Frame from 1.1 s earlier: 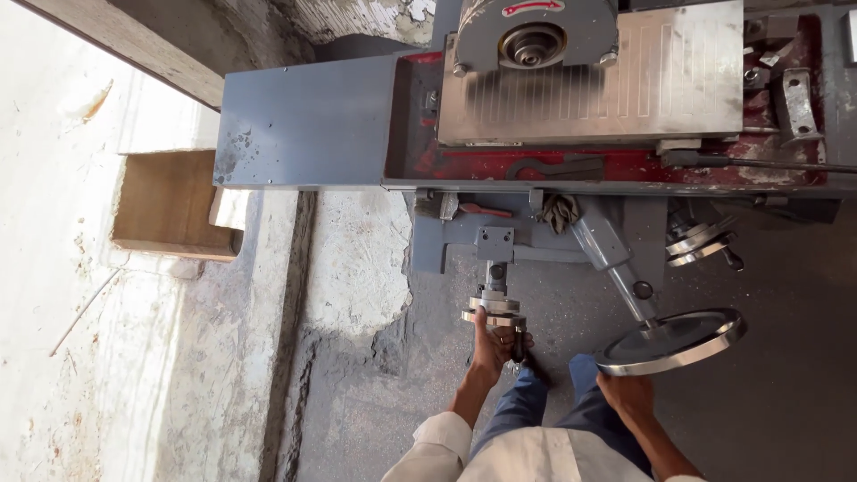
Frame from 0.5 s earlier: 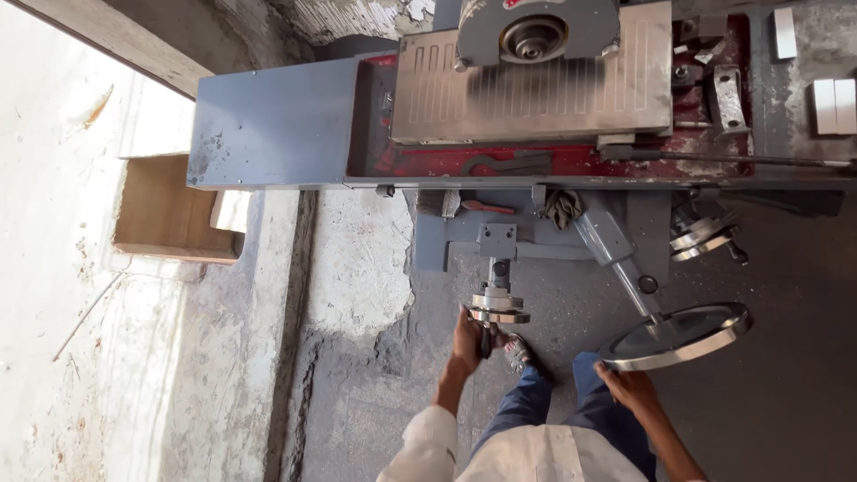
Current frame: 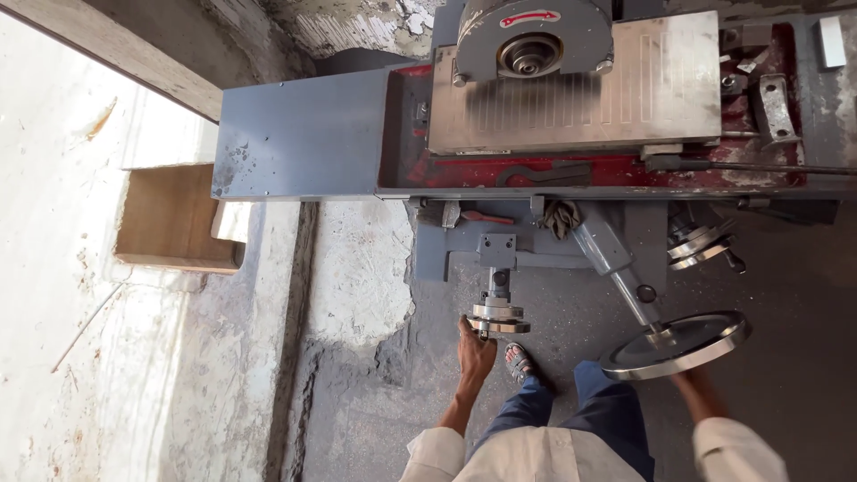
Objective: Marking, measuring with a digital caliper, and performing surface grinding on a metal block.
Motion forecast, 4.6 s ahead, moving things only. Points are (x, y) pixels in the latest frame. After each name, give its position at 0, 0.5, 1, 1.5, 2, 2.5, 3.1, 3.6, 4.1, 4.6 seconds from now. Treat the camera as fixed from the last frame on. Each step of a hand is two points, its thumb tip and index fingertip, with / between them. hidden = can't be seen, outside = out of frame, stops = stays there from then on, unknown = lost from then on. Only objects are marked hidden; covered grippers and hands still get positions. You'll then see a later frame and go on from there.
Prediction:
sliding grinder table with magnetic chuck: (574, 106) (550, 100) (537, 106) (577, 111) (532, 106) (563, 108) (551, 108) (541, 113) (571, 106) (525, 105)
left hand: (490, 333)/(459, 312) (483, 336)/(466, 321) (535, 317)/(502, 315) (485, 315)/(518, 329) (464, 312)/(511, 327) (500, 342)/(461, 315) (512, 341)/(484, 327) (530, 318)/(520, 332) (489, 314)/(520, 330) (454, 312)/(502, 327)
right hand: (667, 344)/(678, 347) (713, 343)/(719, 347) (639, 376)/(651, 393) (610, 370)/(620, 368) (593, 380)/(599, 391) (681, 341)/(690, 327) (690, 368)/(694, 380) (685, 364)/(698, 382) (634, 354)/(645, 355) (591, 380)/(596, 392)

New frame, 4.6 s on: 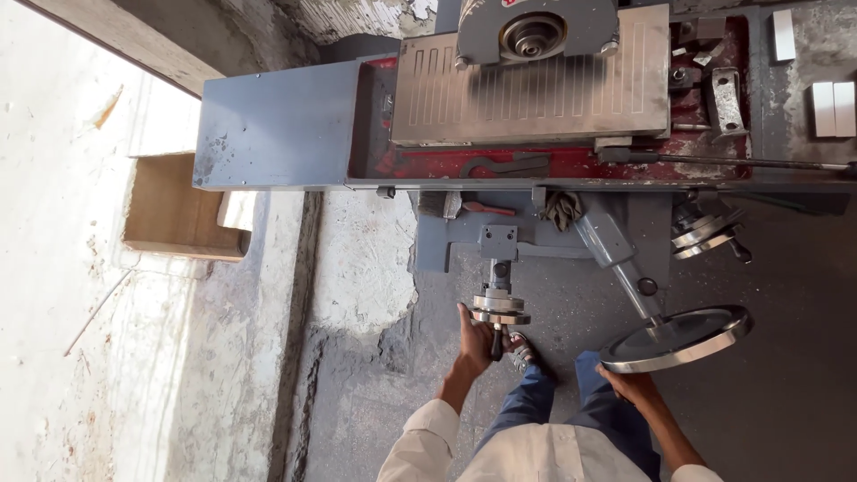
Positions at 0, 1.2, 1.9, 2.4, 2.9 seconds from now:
sliding grinder table with magnetic chuck: (532, 99) (542, 106) (585, 100) (554, 97) (551, 96)
left hand: (457, 308)/(506, 323) (515, 332)/(469, 314) (519, 313)/(519, 318) (503, 311)/(530, 326) (464, 310)/(467, 307)
right hand: (595, 377)/(601, 389) (630, 388)/(626, 397) (621, 362)/(632, 351) (680, 360)/(682, 365) (676, 362)/(688, 371)

